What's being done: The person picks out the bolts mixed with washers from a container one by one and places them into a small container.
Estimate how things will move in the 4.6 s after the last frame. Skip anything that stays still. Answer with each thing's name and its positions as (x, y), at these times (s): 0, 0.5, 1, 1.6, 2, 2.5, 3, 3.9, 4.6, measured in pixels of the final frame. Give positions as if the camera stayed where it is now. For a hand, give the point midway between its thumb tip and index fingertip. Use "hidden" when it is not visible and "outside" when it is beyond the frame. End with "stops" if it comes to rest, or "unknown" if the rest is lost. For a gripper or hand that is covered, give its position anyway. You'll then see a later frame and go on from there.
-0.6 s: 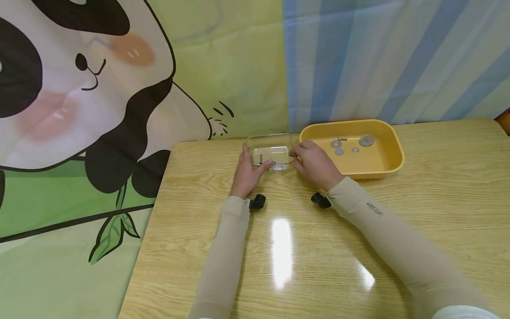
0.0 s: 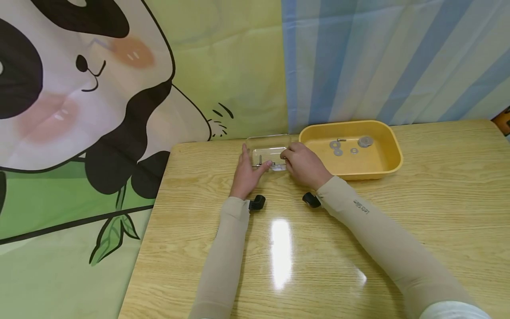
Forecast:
small metal bolt: (284, 158) hidden hidden (257, 156) stops
right hand: (282, 159) (282, 160) (283, 160) (285, 157) (299, 152) (314, 149) (327, 144) (336, 143) (339, 146)

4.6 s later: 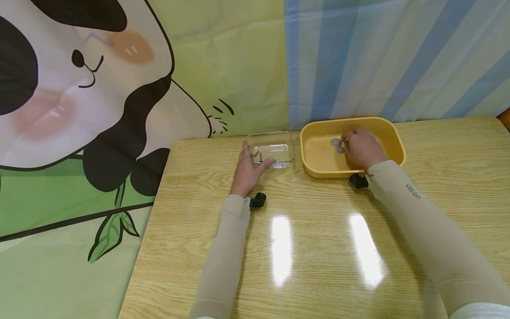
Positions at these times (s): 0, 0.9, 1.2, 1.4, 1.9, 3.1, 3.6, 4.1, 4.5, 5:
small metal bolt: (344, 139) (345, 146) (345, 144) (344, 143) (339, 143) (317, 145) (305, 145) (294, 146) (288, 148) (284, 150)
right hand: (341, 144) (344, 145) (343, 145) (343, 144) (337, 143) (316, 146) (304, 147) (292, 148) (285, 150) (282, 151)

